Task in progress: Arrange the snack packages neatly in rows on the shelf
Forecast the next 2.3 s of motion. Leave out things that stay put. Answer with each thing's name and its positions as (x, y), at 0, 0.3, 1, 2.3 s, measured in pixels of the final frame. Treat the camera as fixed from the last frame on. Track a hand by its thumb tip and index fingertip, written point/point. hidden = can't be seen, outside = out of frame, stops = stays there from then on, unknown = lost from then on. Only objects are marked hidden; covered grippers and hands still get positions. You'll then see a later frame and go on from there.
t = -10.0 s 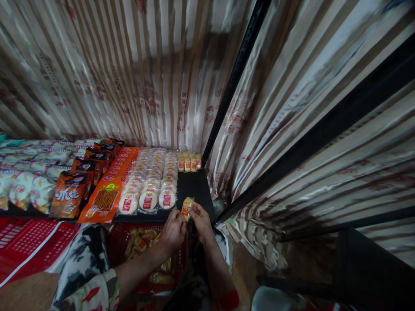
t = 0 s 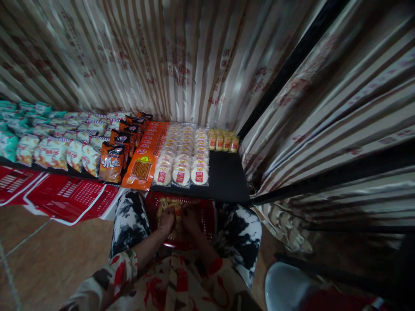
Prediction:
small yellow snack packet with red label: hidden (181, 212) (193, 212) (217, 197)
right hand: (181, 210)/(179, 212) (185, 212)/(182, 211) (196, 218)/(194, 210) (221, 205)/(219, 196)

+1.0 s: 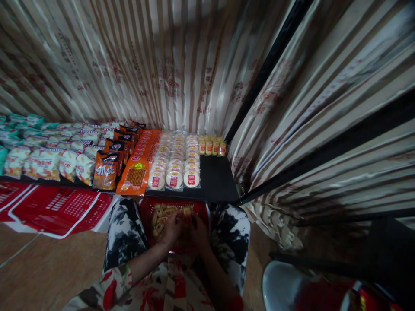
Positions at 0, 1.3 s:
small yellow snack packet with red label: (187, 214) (208, 197)
right hand: (190, 220)/(188, 213) (212, 204)/(210, 196)

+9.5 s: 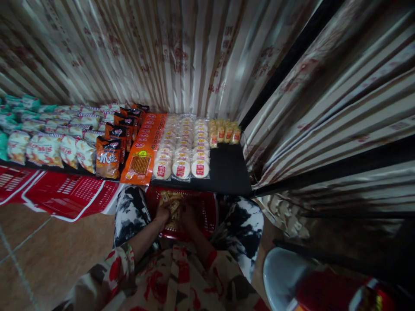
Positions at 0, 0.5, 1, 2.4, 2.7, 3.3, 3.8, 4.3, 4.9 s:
small yellow snack packet with red label: hidden hidden (177, 212) (201, 197) (213, 188) (226, 171) (228, 163) (230, 155) (230, 145)
left hand: (172, 210)/(172, 202) (174, 213)/(177, 202) (176, 213)/(179, 207) (195, 186)/(201, 195) (208, 180)/(213, 188) (225, 177)/(228, 174) (229, 170)/(231, 167) (235, 163)/(238, 160) (231, 153)/(233, 150)
right hand: (182, 208)/(177, 204) (186, 208)/(183, 203) (184, 213)/(180, 207) (208, 202)/(207, 197) (218, 194)/(218, 189) (230, 177)/(229, 176) (232, 171)/(230, 169) (232, 164)/(230, 161) (230, 155)/(229, 152)

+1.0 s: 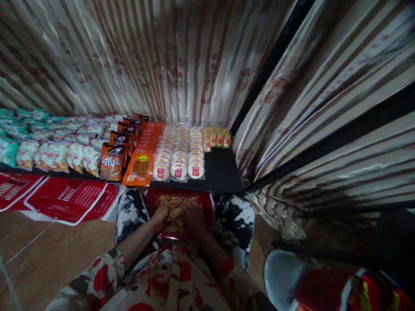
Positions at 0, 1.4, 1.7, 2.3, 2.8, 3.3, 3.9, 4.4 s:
small yellow snack packet with red label: (175, 212) (197, 195) (208, 185) (219, 171) (220, 164) (222, 157) (221, 149) (218, 145)
left hand: (175, 213)/(177, 207) (192, 184)/(197, 192) (203, 178)/(207, 185) (218, 175)/(220, 173) (221, 170)/(223, 167) (226, 163)/(228, 161) (223, 155)/(224, 152) (220, 152)/(221, 151)
right hand: (182, 212)/(178, 207) (203, 198)/(202, 194) (211, 190)/(212, 187) (223, 176)/(222, 175) (224, 171)/(222, 170) (224, 165)/(222, 163) (222, 157)/(221, 155) (221, 151)/(220, 150)

